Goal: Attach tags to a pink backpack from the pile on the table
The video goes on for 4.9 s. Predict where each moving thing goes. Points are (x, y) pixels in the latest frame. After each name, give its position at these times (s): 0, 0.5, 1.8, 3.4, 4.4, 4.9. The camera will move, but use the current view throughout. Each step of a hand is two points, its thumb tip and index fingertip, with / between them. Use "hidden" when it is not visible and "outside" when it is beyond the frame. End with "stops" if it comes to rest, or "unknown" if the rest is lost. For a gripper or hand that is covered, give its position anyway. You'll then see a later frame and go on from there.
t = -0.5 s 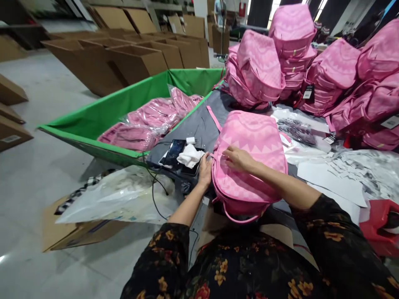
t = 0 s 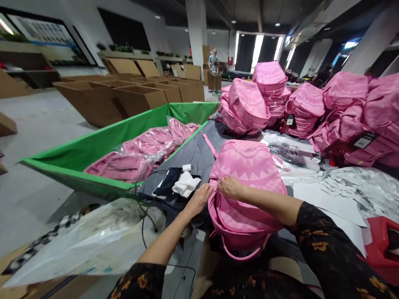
pink patterned backpack: (246, 193) (251, 199) (251, 182) (249, 172) (248, 174) (242, 176)
thin white paper sheet: hidden hidden hidden hidden (328, 223) (319, 221)
left hand: (212, 187)/(209, 194) (209, 188)/(212, 195) (264, 219)/(262, 220) (271, 232)/(267, 233) (279, 212)/(275, 211) unknown
right hand: (220, 186)/(221, 188) (214, 192)/(216, 192) (293, 220)/(289, 221) (252, 236)/(246, 237) (327, 225)/(326, 226) (329, 225)/(330, 228)

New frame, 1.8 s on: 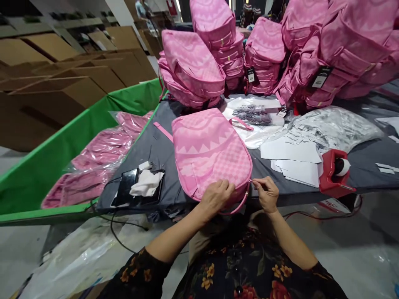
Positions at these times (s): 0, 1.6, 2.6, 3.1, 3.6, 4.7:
pink patterned backpack: (211, 158) (210, 148) (205, 151) (198, 155) (191, 159) (191, 159)
thin white paper sheet: hidden hidden (292, 170) (286, 170) (293, 169) (259, 231)
left hand: (230, 188)/(228, 190) (239, 197)/(236, 198) (240, 179)/(239, 178) unknown
right hand: (254, 181)/(252, 182) (227, 204)/(223, 206) (291, 172)/(291, 172) (294, 170)/(295, 173) (296, 169)/(296, 172) (253, 218)/(259, 218)

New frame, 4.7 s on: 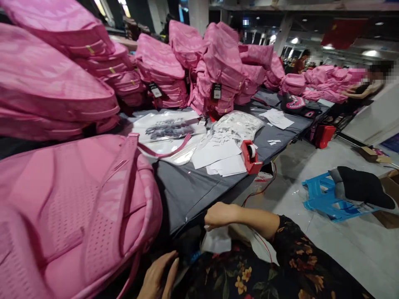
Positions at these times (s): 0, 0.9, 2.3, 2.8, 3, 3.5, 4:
pink patterned backpack: (72, 220) (44, 223) (42, 223) (43, 226) (49, 224) (45, 225) (39, 230)
thin white paper sheet: (217, 239) (190, 233) (156, 237) (158, 236) (168, 234) (157, 236) (160, 243)
left hand: (171, 265)/(170, 255) (167, 245)/(174, 247) (148, 239)/(153, 240) (148, 244)/(153, 240) (152, 236)/(149, 234) (150, 243)/(156, 242) (145, 253)/(149, 249)
right hand: (208, 231)/(212, 227) (166, 227)/(186, 219) (145, 241)/(155, 240) (165, 238)/(152, 239) (159, 239)/(153, 237) (156, 236)/(158, 236) (151, 238)/(157, 238)

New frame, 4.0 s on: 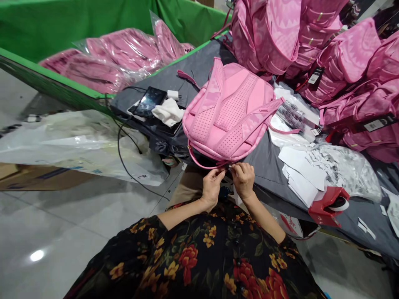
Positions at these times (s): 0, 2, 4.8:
pink patterned backpack: (228, 113) (220, 120) (232, 148)
thin white paper sheet: (232, 173) (236, 192) hidden
left hand: (228, 169)/(226, 168) (238, 176)/(237, 178) unknown
right hand: (232, 165)/(231, 168) (293, 183)/(284, 190) (266, 182)/(263, 181)

